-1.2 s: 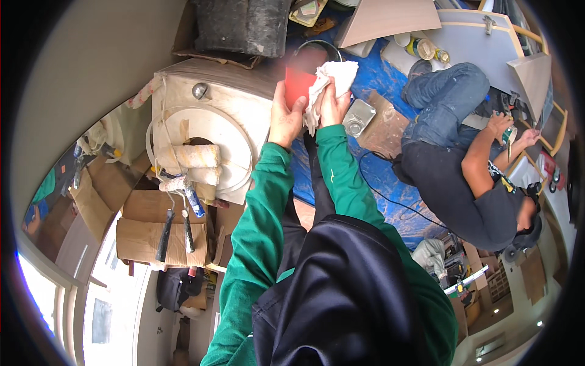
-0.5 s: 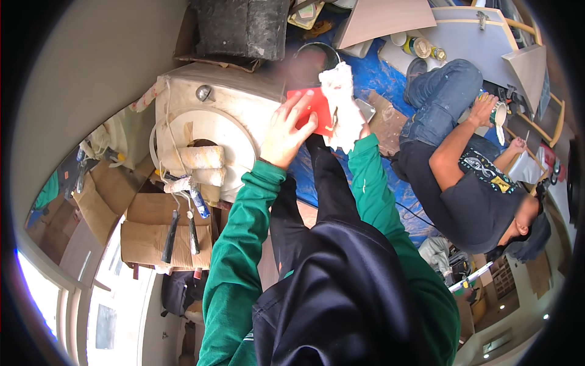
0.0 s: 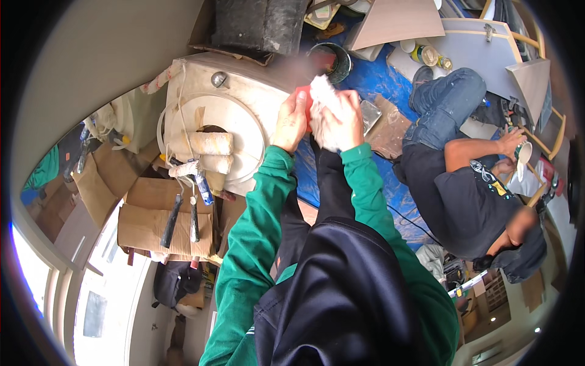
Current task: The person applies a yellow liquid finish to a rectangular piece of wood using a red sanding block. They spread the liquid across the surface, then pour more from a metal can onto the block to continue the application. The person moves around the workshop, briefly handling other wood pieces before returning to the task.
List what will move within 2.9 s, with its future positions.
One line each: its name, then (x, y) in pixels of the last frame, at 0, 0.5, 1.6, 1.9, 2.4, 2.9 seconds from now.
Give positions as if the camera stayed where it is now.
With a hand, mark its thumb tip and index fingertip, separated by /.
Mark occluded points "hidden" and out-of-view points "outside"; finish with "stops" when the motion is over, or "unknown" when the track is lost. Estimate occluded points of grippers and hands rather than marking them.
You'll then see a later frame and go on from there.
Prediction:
flat red plastic spreader: (304, 99) (300, 100) (293, 113) (284, 125) (292, 143) (282, 112)
crumpled white rag: (324, 105) (319, 86) (334, 106) (313, 107) (315, 119) (317, 108)
left hand: (303, 91)/(310, 89) (292, 99)/(300, 93) (273, 100)/(288, 95) (268, 104)/(283, 110) (299, 117)/(300, 120) (298, 135)/(290, 119)
right hand: (324, 109)/(325, 93) (318, 90)/(330, 81) (339, 95)/(325, 90) (304, 114)/(305, 91) (305, 124)/(304, 111) (302, 111)/(326, 86)

